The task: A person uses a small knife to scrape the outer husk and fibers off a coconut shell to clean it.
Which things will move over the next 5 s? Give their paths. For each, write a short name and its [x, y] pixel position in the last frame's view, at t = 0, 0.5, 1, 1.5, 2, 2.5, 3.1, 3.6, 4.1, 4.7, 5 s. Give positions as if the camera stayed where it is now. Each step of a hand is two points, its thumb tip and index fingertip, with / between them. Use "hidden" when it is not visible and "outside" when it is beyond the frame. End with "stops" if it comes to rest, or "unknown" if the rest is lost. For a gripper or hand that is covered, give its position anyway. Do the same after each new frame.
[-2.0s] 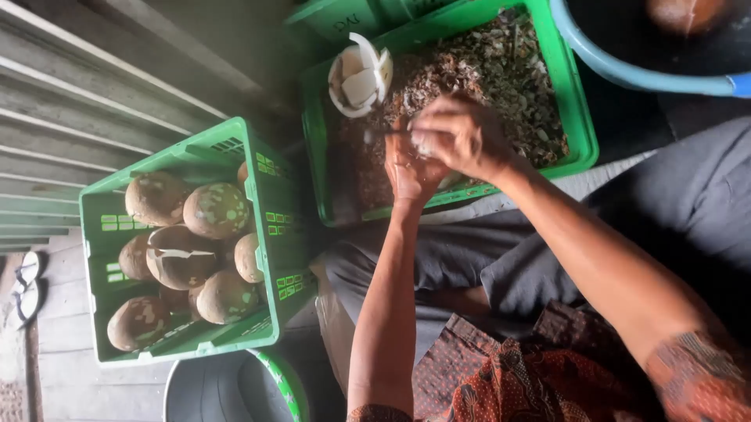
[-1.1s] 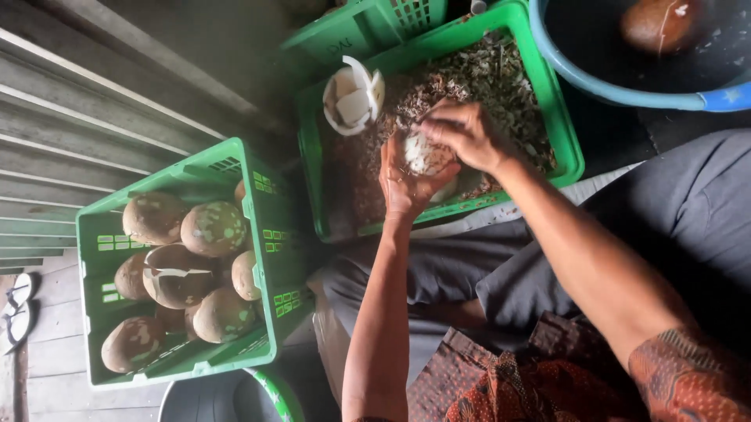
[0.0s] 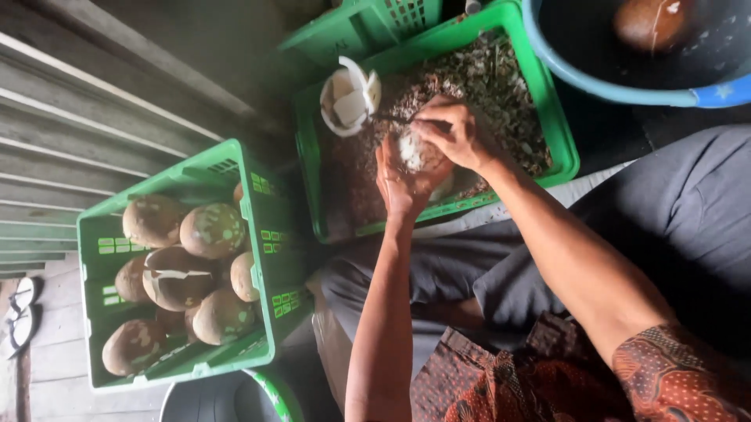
small dark knife: [401, 120] [449, 112] [430, 119] [438, 110] [383, 132] [414, 122] [454, 109] [400, 146] [449, 125] [420, 135] [406, 146]
left hand: [449, 166]/[396, 128] [456, 182]/[402, 123] [455, 171]/[398, 129] [457, 164]/[394, 134] [454, 165]/[405, 134] [454, 169]/[402, 139] [461, 181]/[393, 132] [454, 169]/[400, 139] [463, 177]/[410, 127] [459, 169]/[412, 133] [460, 164]/[415, 132]
right hand: [412, 128]/[413, 123] [446, 118]/[447, 116] [432, 125]/[439, 118] [445, 119]/[446, 117] [400, 133]/[401, 134] [428, 132]/[431, 126] [456, 125]/[458, 122] [421, 152]/[419, 148] [451, 127]/[449, 124] [435, 138]/[436, 135] [427, 136]/[429, 134]

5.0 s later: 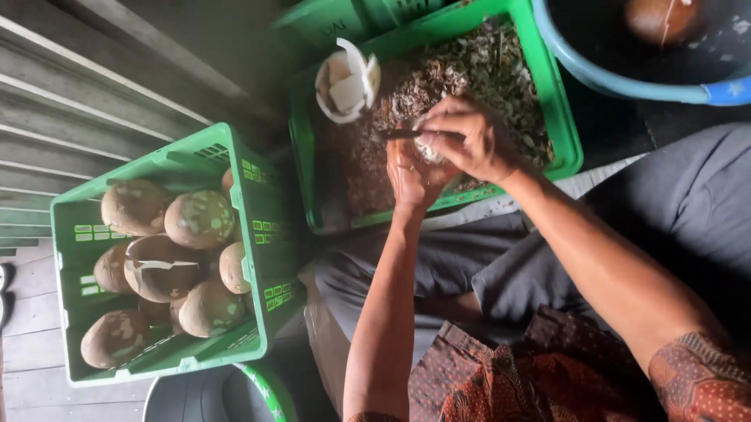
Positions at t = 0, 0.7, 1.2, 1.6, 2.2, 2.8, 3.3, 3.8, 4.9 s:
small dark knife: [406, 134] [408, 117] [424, 101] [415, 123] [427, 117] [451, 95] [409, 126] [416, 120] [445, 109]
right hand: [428, 124]/[430, 122] [421, 121]/[422, 124] [437, 112]/[437, 110] [436, 121]/[435, 117] [432, 115]/[436, 105] [459, 103]/[457, 113] [435, 124]/[433, 119] [430, 126]/[429, 122] [462, 116]/[457, 119]

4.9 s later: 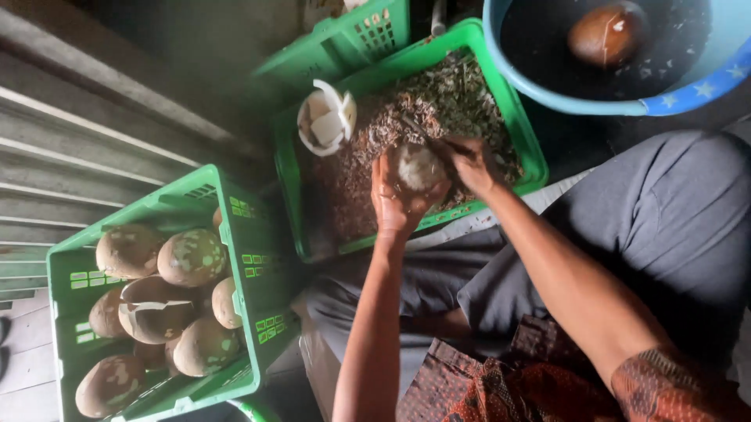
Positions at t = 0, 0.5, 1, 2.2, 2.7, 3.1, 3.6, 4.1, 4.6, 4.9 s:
small dark knife: [424, 134] [380, 150] [395, 132] [437, 124] [382, 155] [379, 164] [417, 137] [395, 137] [415, 123] [425, 118]
left hand: [443, 185]/[394, 138] [442, 178]/[397, 146] [442, 169]/[389, 146] [448, 188]/[391, 147] [444, 187]/[390, 155] [447, 180]/[402, 153] [451, 181]/[404, 155] [438, 170]/[407, 150] [453, 188]/[406, 159] [454, 185]/[395, 138]
right hand: [440, 139]/[435, 142] [398, 157]/[398, 154] [404, 138]/[406, 138] [438, 136]/[439, 132] [399, 162]/[399, 160] [397, 163]/[400, 160] [420, 147]/[424, 147] [406, 142]/[406, 139] [430, 134]/[429, 137] [440, 136]/[435, 138]

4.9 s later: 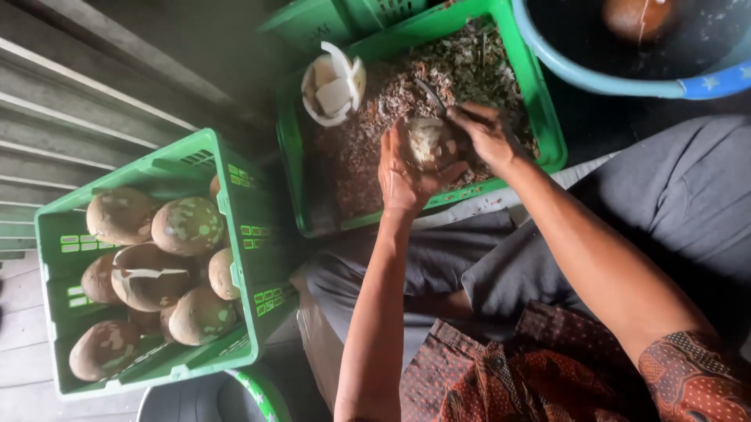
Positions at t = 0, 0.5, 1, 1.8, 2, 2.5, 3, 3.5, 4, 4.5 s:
partly peeled coconut: [431, 143] [421, 178] [424, 149] [434, 152] [421, 151] [421, 148] [432, 148] [431, 154] [432, 149] [436, 149]
small dark knife: [437, 101] [387, 169] [397, 130] [402, 120] [391, 134] [406, 123] [448, 100] [400, 135] [417, 119] [440, 107]
right hand: [451, 120]/[446, 123] [413, 146]/[414, 147] [420, 129]/[423, 129] [409, 122]/[411, 121] [404, 141]/[405, 139] [417, 132]/[418, 129] [456, 109]/[453, 115] [423, 129]/[423, 126] [434, 121]/[433, 119] [438, 122]/[440, 117]

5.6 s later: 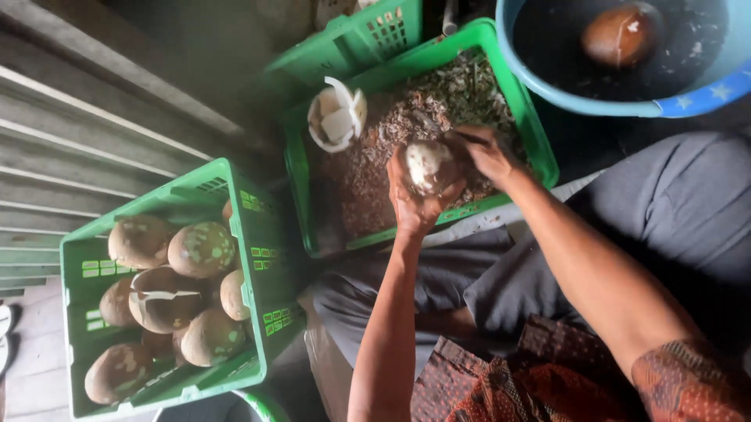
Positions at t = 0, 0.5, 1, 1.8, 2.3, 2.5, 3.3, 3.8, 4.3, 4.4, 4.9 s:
small dark knife: [435, 125] [429, 134] [413, 133] [421, 132] [434, 125] [440, 131] [441, 130] [440, 119] [412, 137] [404, 137] [419, 137]
left hand: [463, 184]/[401, 137] [451, 177]/[397, 141] [454, 174]/[401, 142] [453, 174]/[402, 146] [460, 178]/[408, 152] [462, 176]/[405, 151] [458, 184]/[403, 144] [447, 186]/[399, 141] [457, 181]/[406, 139] [455, 181]/[404, 141] [448, 183]/[404, 144]
right hand: [451, 141]/[444, 134] [430, 148]/[431, 142] [418, 137]/[420, 134] [431, 144]/[429, 143] [440, 145]/[446, 137] [436, 139]/[438, 134] [436, 139]/[435, 137] [446, 129]/[444, 129] [425, 148]/[424, 147] [423, 146]/[422, 146] [431, 146]/[431, 140]

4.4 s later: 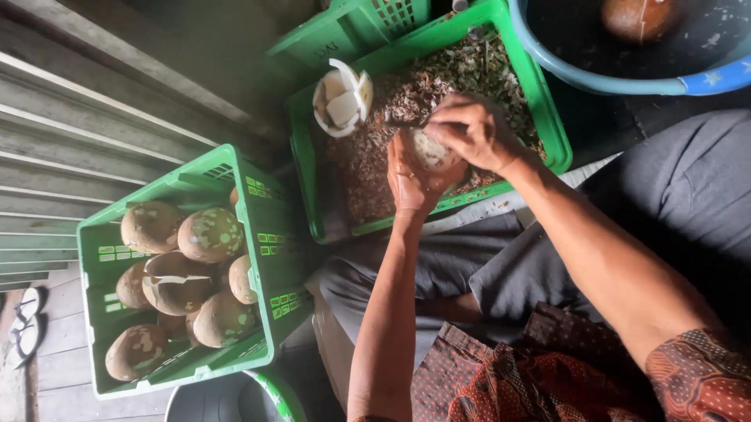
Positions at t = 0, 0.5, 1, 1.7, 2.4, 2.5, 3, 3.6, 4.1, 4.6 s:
small dark knife: [411, 124] [427, 124] [437, 106] [411, 112] [427, 119] [431, 120] [417, 113] [441, 111] [454, 102] [409, 118]
right hand: [430, 133]/[430, 133] [439, 133]/[439, 127] [451, 116]/[452, 114] [431, 125]/[429, 124] [428, 131]/[430, 128] [433, 130]/[436, 126] [431, 121]/[435, 123] [452, 118]/[450, 117] [450, 112]/[448, 114] [424, 126]/[425, 128]

